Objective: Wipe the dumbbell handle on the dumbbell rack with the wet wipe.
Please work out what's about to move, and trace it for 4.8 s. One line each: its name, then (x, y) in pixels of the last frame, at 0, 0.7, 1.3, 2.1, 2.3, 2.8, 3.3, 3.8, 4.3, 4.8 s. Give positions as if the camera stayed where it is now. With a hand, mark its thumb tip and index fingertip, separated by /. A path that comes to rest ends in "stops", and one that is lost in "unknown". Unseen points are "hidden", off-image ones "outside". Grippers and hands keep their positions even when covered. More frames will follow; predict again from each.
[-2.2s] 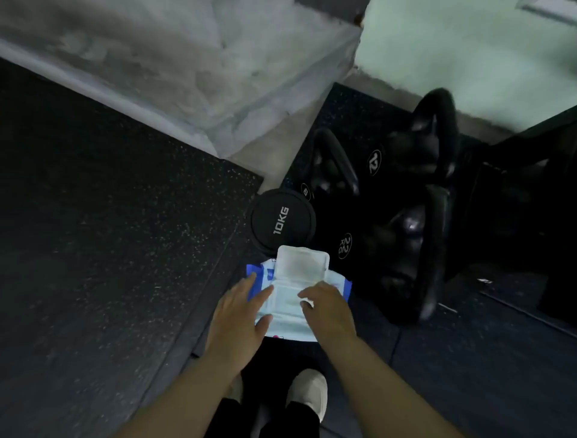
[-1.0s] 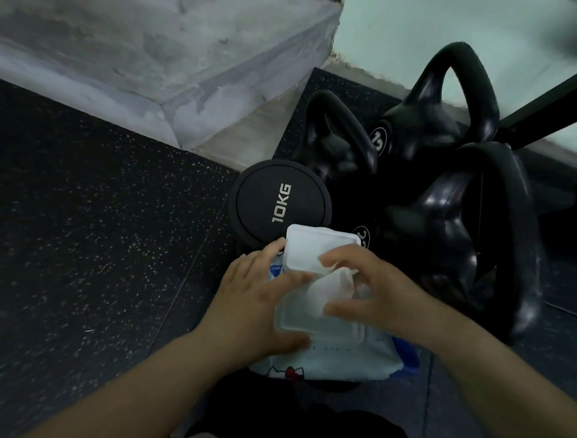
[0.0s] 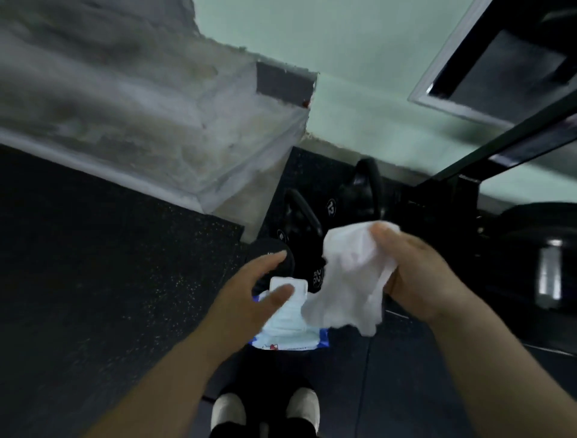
white wet wipe: (350, 278) hidden hidden hidden hidden hidden outside hidden outside outside

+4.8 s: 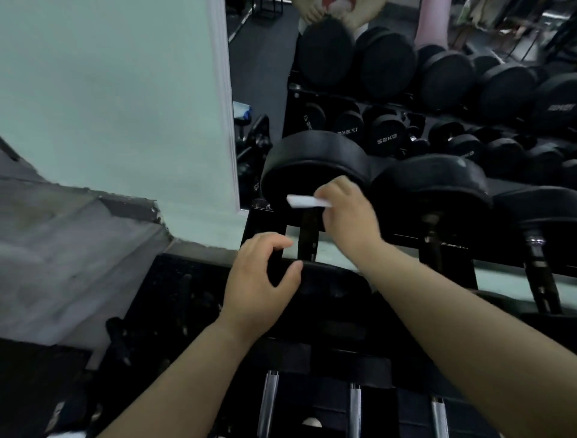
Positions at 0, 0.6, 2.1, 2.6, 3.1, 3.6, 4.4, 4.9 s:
white wet wipe: (308, 201) (297, 214) (298, 252) (320, 236) (316, 239) (323, 234) (263, 215) (302, 225)
left hand: (302, 262)/(298, 247) (300, 262)/(297, 255) (297, 262)/(298, 256) (296, 263)/(297, 255) (296, 262)/(298, 255) (296, 262)/(300, 254) (266, 203)/(264, 206) (305, 215)/(305, 215)
right hand: (330, 200)/(319, 192) (300, 222)/(301, 230) (308, 256)/(306, 258) (314, 243)/(313, 239) (301, 248)/(316, 257) (320, 237)/(321, 239) (341, 243)/(329, 246) (341, 245)/(328, 253)

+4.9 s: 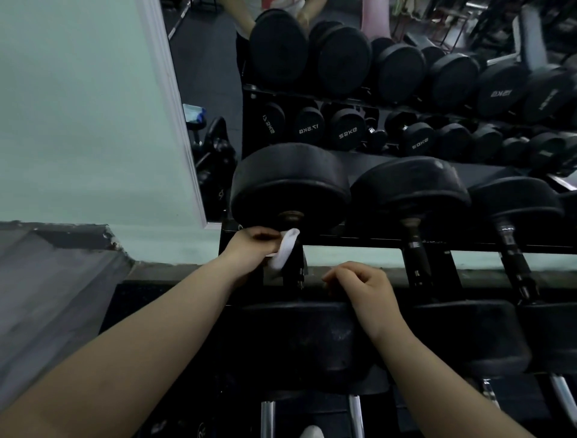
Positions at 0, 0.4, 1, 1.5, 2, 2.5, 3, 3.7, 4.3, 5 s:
white wet wipe: (284, 248) (284, 245) (279, 253) (275, 259) (283, 248) (293, 263) (292, 271) (254, 261) (396, 314) (472, 241)
left hand: (285, 237)/(285, 237) (285, 234)/(291, 229) (279, 243)/(280, 239) (277, 230)/(288, 239) (276, 243)/(286, 228) (276, 257)/(286, 242) (273, 260)/(279, 244) (236, 258)/(250, 235) (366, 279)/(387, 263) (511, 318)/(482, 301)
right hand: (332, 270)/(321, 285) (332, 272)/(321, 286) (332, 274)/(324, 291) (332, 274)/(324, 291) (332, 273)/(326, 290) (335, 275)/(327, 289) (337, 275)/(328, 290) (329, 261)/(324, 259) (384, 304)/(380, 288) (482, 235)/(473, 230)

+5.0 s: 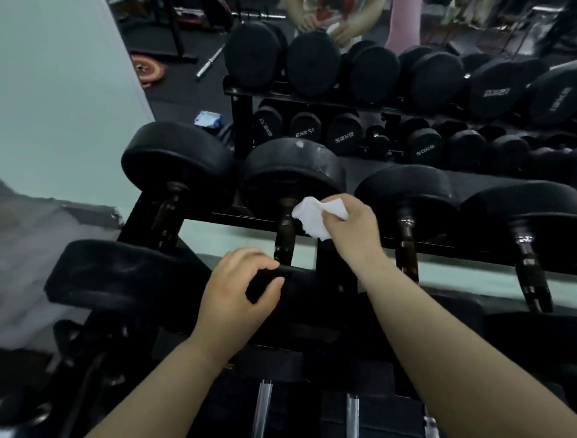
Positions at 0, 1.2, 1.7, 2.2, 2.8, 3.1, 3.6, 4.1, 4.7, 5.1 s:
white wet wipe: (316, 216) (279, 239) (316, 221) (300, 230) (302, 248) (302, 228) (305, 225) (320, 232) (230, 225) (270, 211)
left hand: (282, 278)/(281, 266) (268, 276)/(270, 258) (268, 276)/(271, 257) (268, 275)/(271, 257) (267, 275)/(270, 257) (268, 275)/(271, 257) (269, 277)/(275, 259) (271, 247)/(269, 209) (239, 217)/(239, 211) (268, 207)/(268, 213)
right hand: (327, 211)/(317, 205) (293, 254)/(283, 258) (329, 219)/(323, 211) (288, 225)/(298, 234) (288, 236)/(309, 249) (298, 217)/(296, 222) (295, 209)/(299, 225) (314, 223)/(317, 215) (302, 247)/(294, 251) (315, 250)/(301, 254)

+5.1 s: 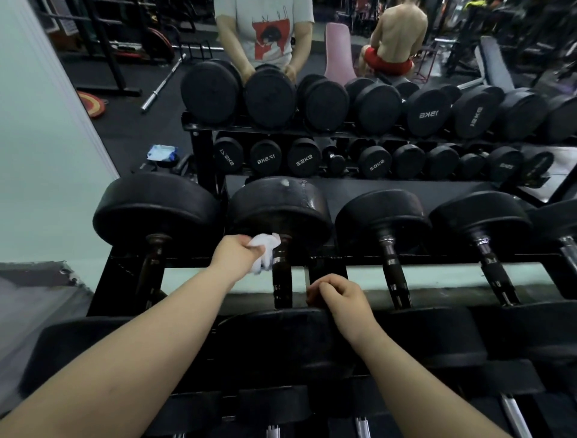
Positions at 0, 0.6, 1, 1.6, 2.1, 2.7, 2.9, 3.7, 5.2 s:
white wet wipe: (263, 251) (269, 266) (268, 273) (270, 268) (271, 298) hidden hidden (341, 308) (388, 249)
left hand: (261, 247)/(262, 254) (275, 253)/(277, 249) (274, 268)/(273, 266) (273, 266)/(275, 263) (268, 285)/(274, 275) (266, 284)/(264, 269) (263, 291)/(266, 275) (333, 276)/(340, 268) (447, 306)/(442, 305)
right hand: (316, 284)/(306, 291) (319, 286)/(308, 295) (318, 287)/(307, 296) (320, 287)/(310, 296) (320, 287)/(309, 296) (320, 287)/(310, 297) (320, 288)/(312, 299) (344, 292)/(341, 288) (396, 251)/(386, 249)

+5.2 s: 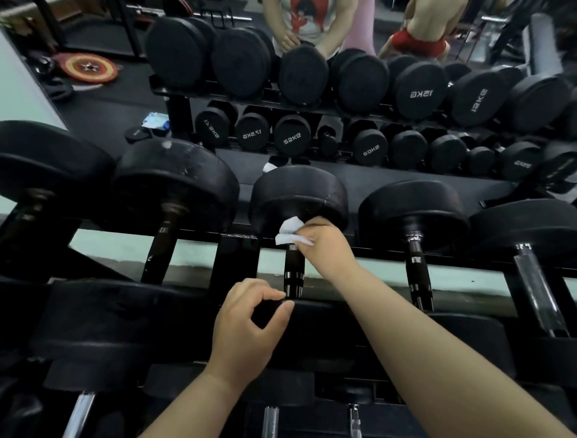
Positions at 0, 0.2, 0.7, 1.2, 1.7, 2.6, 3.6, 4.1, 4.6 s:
white wet wipe: (292, 233) (292, 275) (297, 269) (291, 271) (283, 274) (310, 272) (309, 273) (280, 266) (290, 247)
left hand: (292, 302)/(290, 300) (291, 303)/(291, 305) (287, 299)/(290, 299) (284, 300)/(288, 297) (285, 299)/(287, 286) (284, 300)/(288, 297) (290, 301)/(296, 299) (266, 257)/(272, 261) (302, 233)/(301, 240)
right hand: (297, 236)/(293, 234) (300, 280)/(293, 285) (309, 276)/(300, 285) (292, 281)/(299, 281) (283, 267)/(281, 268) (305, 267)/(309, 266) (306, 268)/(312, 275) (309, 263)/(299, 257) (327, 272)/(315, 276)

